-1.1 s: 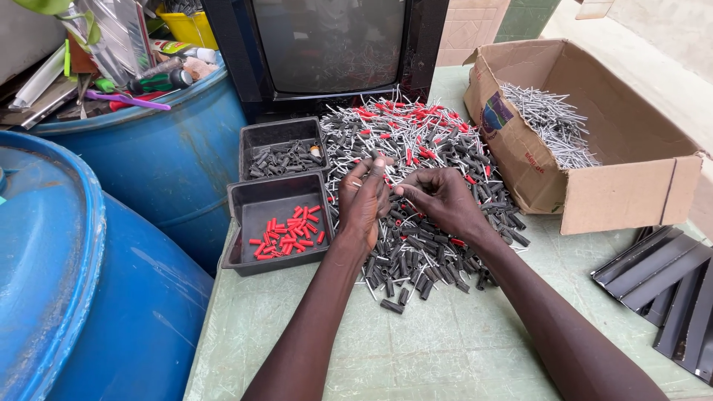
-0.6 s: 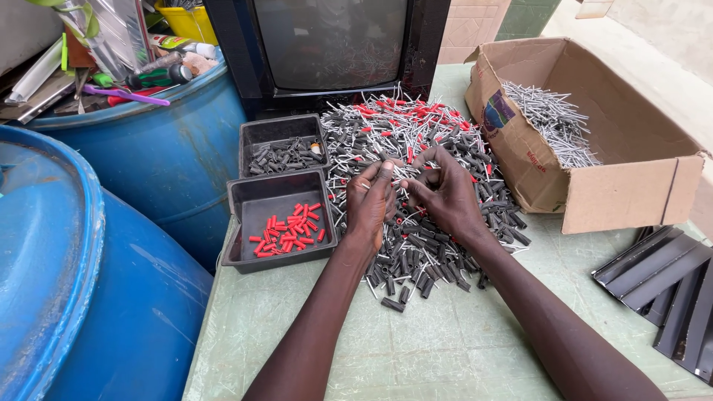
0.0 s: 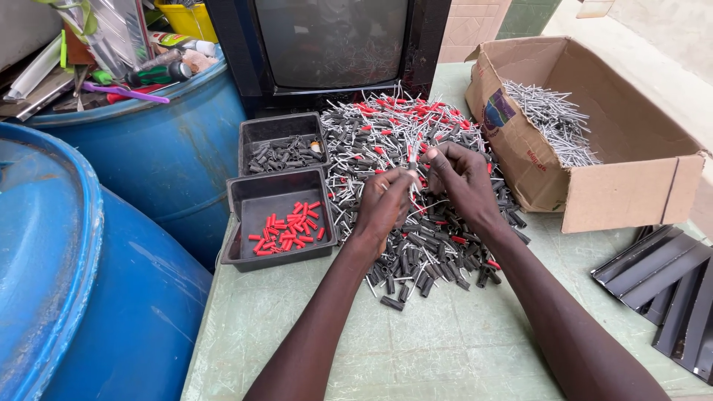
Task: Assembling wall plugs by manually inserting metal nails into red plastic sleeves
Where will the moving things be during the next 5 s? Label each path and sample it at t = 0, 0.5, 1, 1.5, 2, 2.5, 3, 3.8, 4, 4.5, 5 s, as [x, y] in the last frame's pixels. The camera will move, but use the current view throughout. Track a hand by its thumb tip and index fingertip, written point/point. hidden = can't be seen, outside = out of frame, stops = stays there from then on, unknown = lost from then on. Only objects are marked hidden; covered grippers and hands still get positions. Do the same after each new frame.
handful of black wall plugs with nails: [403, 182] [423, 198] [421, 191] [425, 194] [406, 185] [394, 183] [379, 188] [386, 182] [388, 186] [385, 188] [384, 192]
small bunch of metal nails: [424, 163] [459, 161] [436, 171] [502, 146] hidden hidden hidden hidden hidden hidden hidden
left hand: [414, 174]/[421, 186] [439, 196]/[437, 210] [432, 187]/[433, 202] [432, 191]/[439, 206] [419, 169]/[436, 171] [402, 164]/[416, 160] [381, 164]/[399, 164] [375, 164]/[391, 163] [378, 170]/[395, 167] [372, 167]/[386, 166] [376, 176]/[390, 176]
right hand: [427, 150]/[421, 165] [480, 136]/[466, 145] [424, 160]/[423, 175] [517, 114]/[507, 127] [562, 100]/[567, 98] [402, 177]/[399, 185] [414, 167]/[417, 183] [393, 187]/[392, 181] [387, 194]/[398, 182] [385, 195]/[385, 179] [380, 203]/[381, 186]

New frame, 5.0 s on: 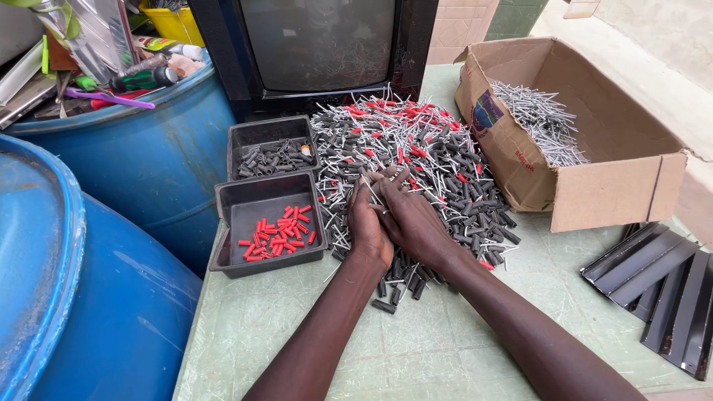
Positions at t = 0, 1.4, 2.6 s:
left hand: [367, 179]/[381, 178] [383, 180]/[392, 187] [385, 180]/[393, 191]
right hand: [371, 206]/[372, 189] [430, 182]/[437, 186] [436, 170]/[442, 173]

